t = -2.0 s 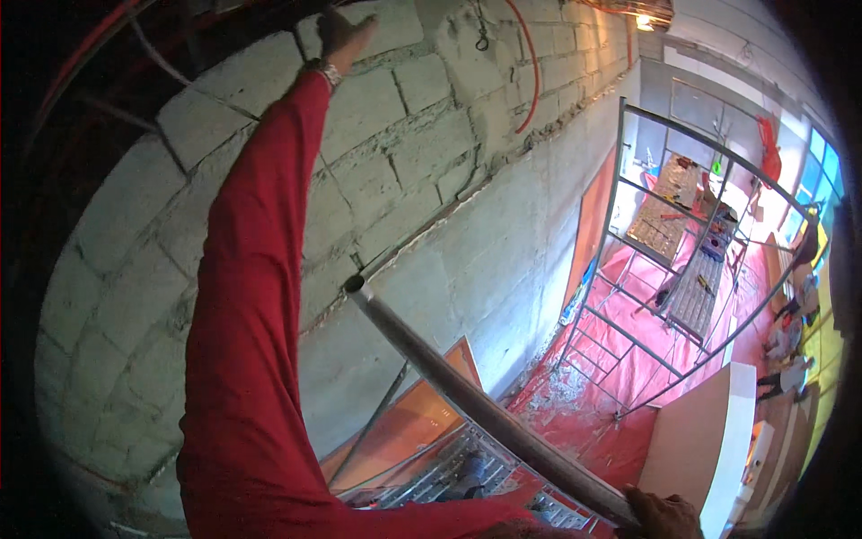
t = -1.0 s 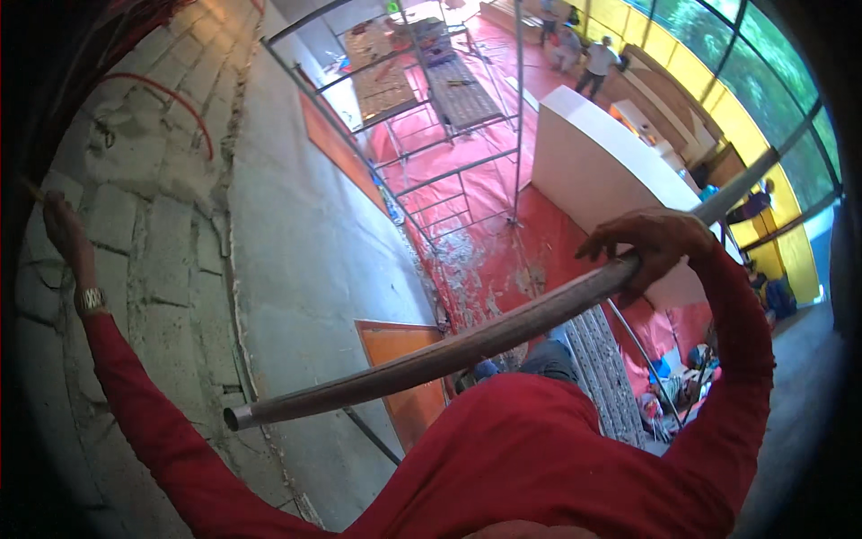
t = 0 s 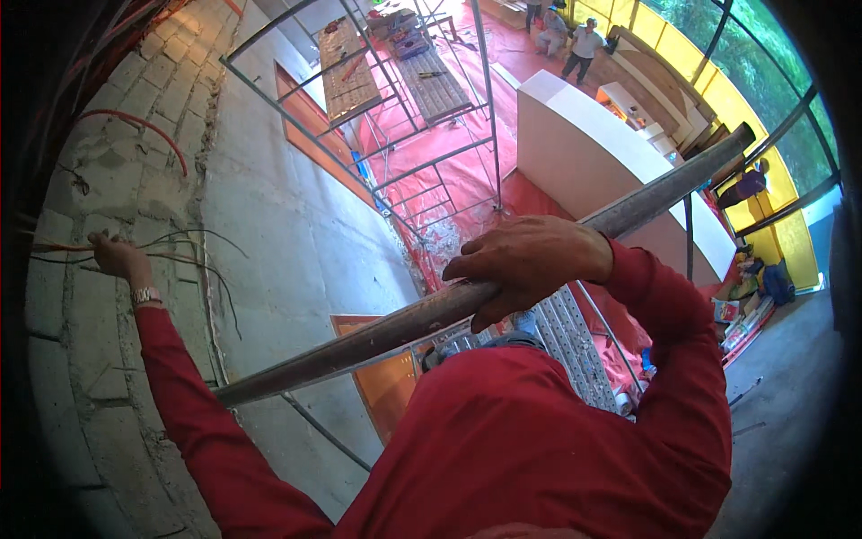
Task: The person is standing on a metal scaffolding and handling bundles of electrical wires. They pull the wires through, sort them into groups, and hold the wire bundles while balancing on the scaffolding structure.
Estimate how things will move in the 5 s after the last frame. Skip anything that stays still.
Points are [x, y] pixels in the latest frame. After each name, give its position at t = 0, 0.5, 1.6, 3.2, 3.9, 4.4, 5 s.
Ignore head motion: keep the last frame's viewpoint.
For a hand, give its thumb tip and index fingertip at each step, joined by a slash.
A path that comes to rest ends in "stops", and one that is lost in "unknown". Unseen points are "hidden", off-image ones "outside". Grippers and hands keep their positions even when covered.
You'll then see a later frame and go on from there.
bundle of colored electrical wires: [128, 249] [152, 200] [138, 199] [64, 245] [117, 219] [119, 224] [128, 219]
left hand: [96, 232]/[111, 227] [93, 211]/[101, 199] [76, 222]/[90, 208] unknown
right hand: [485, 328]/[459, 275] [401, 206]/[407, 186] [487, 149]/[490, 137] [499, 156]/[496, 148] [489, 155]/[489, 141] [482, 158]/[484, 146] [479, 159]/[481, 142]

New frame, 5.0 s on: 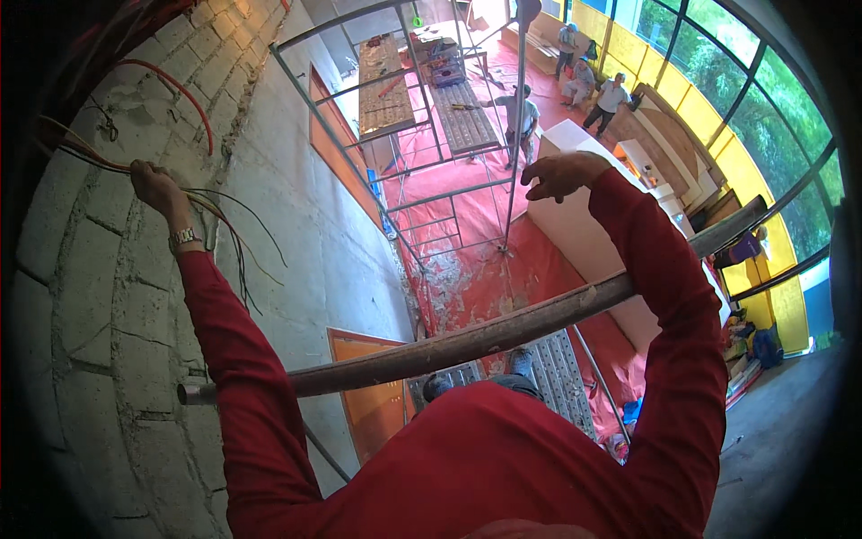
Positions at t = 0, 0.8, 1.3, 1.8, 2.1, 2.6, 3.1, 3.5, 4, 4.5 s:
bundle of colored electrical wires: [155, 178] [125, 221] [96, 221] [220, 230] stops
left hand: [136, 162]/[150, 166] [125, 231]/[126, 226] [116, 233]/[91, 251] [359, 332]/[365, 290] [348, 290]/[359, 251] [529, 226]/[560, 185] [682, 261]/[703, 227] [686, 282]/[697, 237] [528, 264]/[518, 230] [491, 295]/[485, 268]
right hand: [528, 199]/[528, 184] [516, 233]/[504, 212] [523, 231]/[513, 211] [550, 188]/[547, 169] [518, 222]/[506, 200] [575, 226]/[566, 209] [604, 226]/[589, 209] [615, 239]/[597, 223] [615, 242]/[597, 227] [620, 233]/[603, 218]

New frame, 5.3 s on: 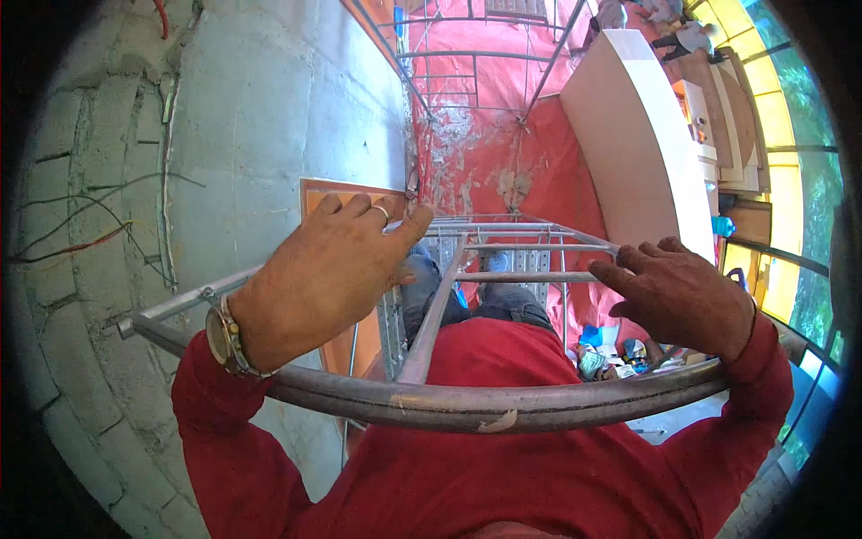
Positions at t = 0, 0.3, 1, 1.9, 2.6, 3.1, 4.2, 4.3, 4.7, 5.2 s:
left hand: [406, 275]/[425, 218] [408, 287]/[429, 233] [402, 320]/[439, 267] [410, 341]/[434, 292] [384, 329]/[432, 292] [391, 329]/[440, 289] [401, 336]/[431, 288] [399, 335]/[429, 288] [406, 340]/[435, 285] [413, 334]/[442, 287]
right hand: [622, 308]/[610, 270] [625, 303]/[615, 265] [621, 289]/[621, 259] [624, 285]/[623, 254] [623, 292]/[622, 259] [621, 290]/[621, 258] [623, 291]/[622, 258] [624, 289]/[624, 258] [623, 289]/[623, 255] [624, 298]/[621, 261]

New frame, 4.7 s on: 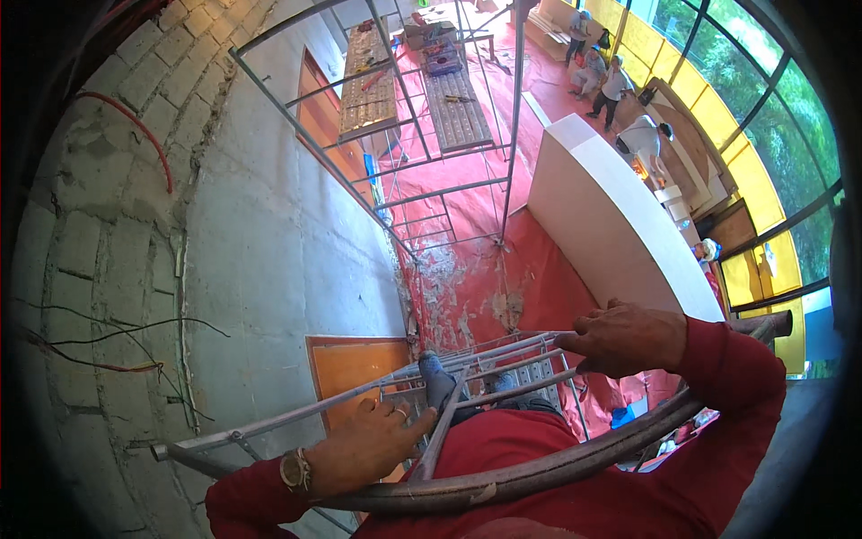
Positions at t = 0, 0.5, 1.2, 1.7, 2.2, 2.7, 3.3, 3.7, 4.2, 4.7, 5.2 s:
bundle of colored electrical wires: [105, 350] [105, 350] [105, 350] [105, 350] [83, 326] [88, 336] [129, 326] [129, 354] stops
left hand: [414, 458]/[428, 414] [419, 453]/[434, 414] [292, 320]/[269, 284] [57, 320]/[49, 348] [81, 303]/[89, 294] [84, 307]/[103, 281] [135, 328]/[108, 324] [379, 460]/[393, 398] [382, 448]/[387, 396] [398, 467]/[412, 424] [396, 465]/[413, 426]

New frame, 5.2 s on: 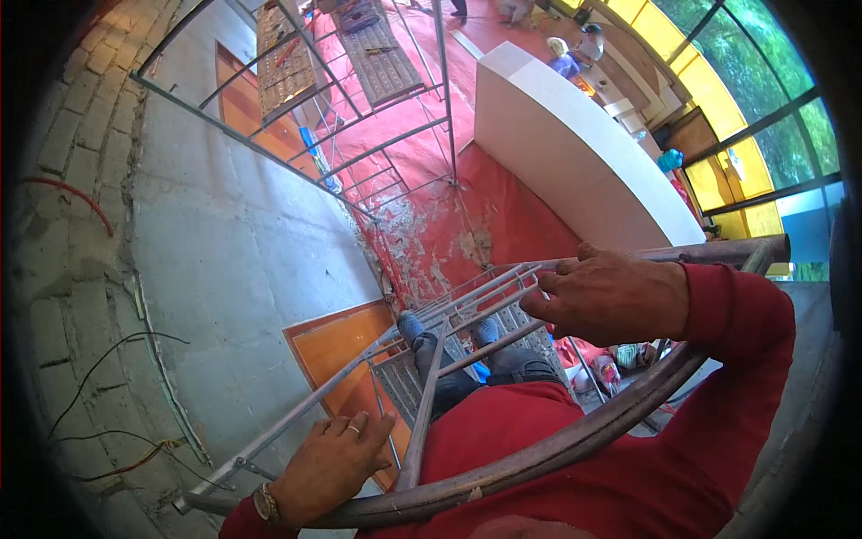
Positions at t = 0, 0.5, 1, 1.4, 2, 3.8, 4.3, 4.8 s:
right hand: [560, 328]/[549, 307] [546, 312]/[541, 301] [535, 288]/[531, 257] [490, 329]/[484, 300] [492, 346]/[488, 331] [500, 369]/[489, 351] [493, 373]/[483, 356] [503, 382]/[482, 365]

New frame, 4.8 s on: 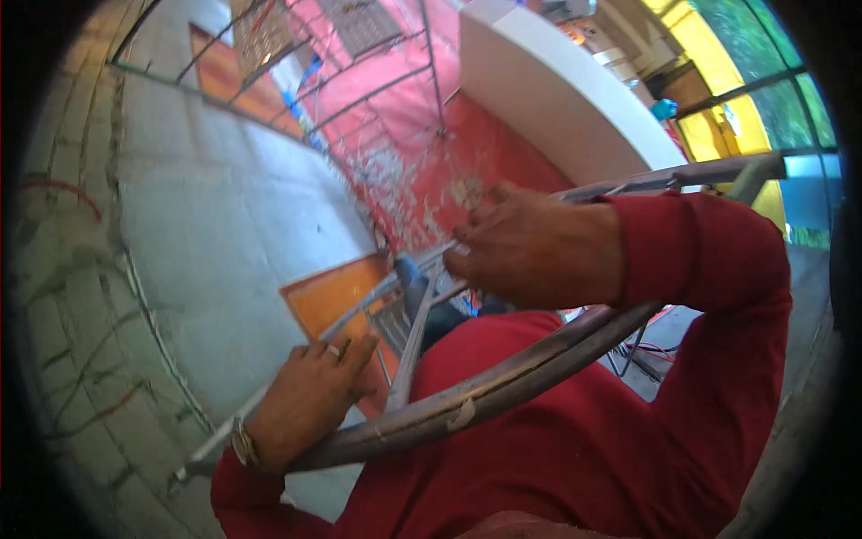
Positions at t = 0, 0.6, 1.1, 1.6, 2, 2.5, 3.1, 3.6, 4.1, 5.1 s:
right hand: [494, 290]/[470, 271] [507, 271]/[467, 249] [509, 263]/[468, 244] [508, 267]/[470, 249] [511, 273]/[467, 252] [505, 273]/[464, 252] [504, 275]/[467, 253] [498, 278]/[479, 258] [507, 283]/[477, 258] [485, 288]/[474, 269]

